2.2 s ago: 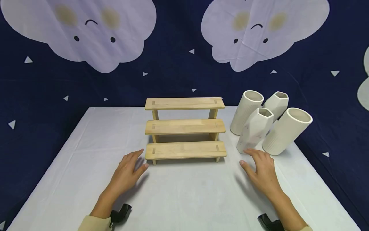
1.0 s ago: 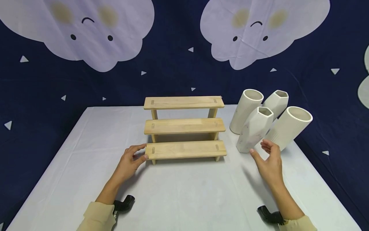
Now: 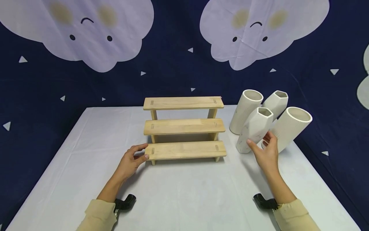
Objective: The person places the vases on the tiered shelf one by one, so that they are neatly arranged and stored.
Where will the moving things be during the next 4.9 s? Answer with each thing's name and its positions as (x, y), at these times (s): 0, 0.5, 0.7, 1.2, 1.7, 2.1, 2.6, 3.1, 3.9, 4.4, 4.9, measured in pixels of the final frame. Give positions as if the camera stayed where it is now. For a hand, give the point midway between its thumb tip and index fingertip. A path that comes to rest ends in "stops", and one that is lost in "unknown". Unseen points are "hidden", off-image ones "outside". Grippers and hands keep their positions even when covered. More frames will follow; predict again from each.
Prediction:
right hand: (258, 135) (258, 134) (257, 134) (256, 134) (254, 133) (253, 133) (253, 133) (253, 134) (254, 137) (254, 138) (251, 138)

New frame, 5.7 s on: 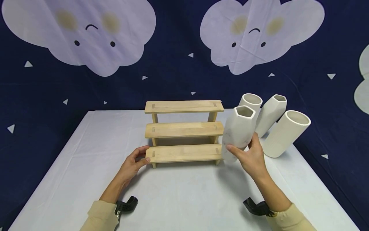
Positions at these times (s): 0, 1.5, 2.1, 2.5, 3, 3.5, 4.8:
white faceted marbled vase: (239, 133) (203, 119) (190, 112) (186, 109) (179, 106) (174, 103) (166, 103)
right hand: (236, 137) (200, 122) (189, 115) (184, 113) (178, 109) (173, 107) (166, 106)

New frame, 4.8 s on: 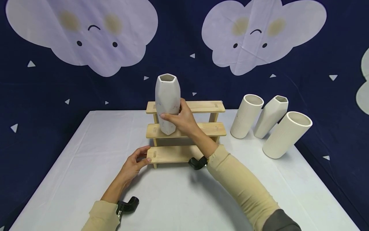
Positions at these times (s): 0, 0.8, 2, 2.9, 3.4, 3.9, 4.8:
right hand: (168, 106) (166, 106) (166, 105) (172, 106) (184, 110) (197, 117) (221, 138)

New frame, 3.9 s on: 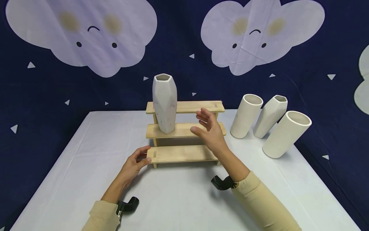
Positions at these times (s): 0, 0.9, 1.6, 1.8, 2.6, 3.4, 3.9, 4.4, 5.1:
right hand: (197, 117) (220, 138) (242, 143) (250, 143) (274, 148) (291, 147) (294, 141) (292, 138) (289, 136)

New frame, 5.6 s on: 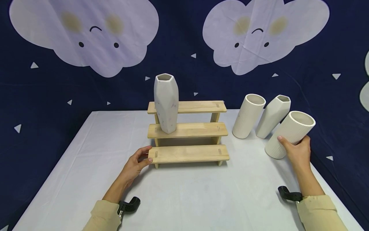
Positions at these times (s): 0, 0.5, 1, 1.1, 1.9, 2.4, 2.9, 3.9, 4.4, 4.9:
white cylindrical vase: (289, 135) (289, 134) (290, 135) (290, 135) (285, 138) (276, 136) (264, 132) (241, 121) (228, 114) (220, 110)
right hand: (291, 135) (290, 135) (291, 135) (291, 135) (285, 140) (275, 137) (261, 132) (238, 121) (227, 115) (220, 111)

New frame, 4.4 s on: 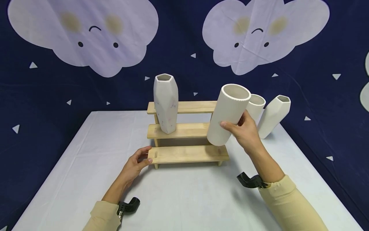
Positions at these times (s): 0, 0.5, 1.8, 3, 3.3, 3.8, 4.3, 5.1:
white cylindrical vase: (228, 114) (220, 110) (211, 106) stops
right hand: (226, 115) (220, 111) (212, 107) (211, 106) (211, 106) (212, 107) (217, 111) (231, 122)

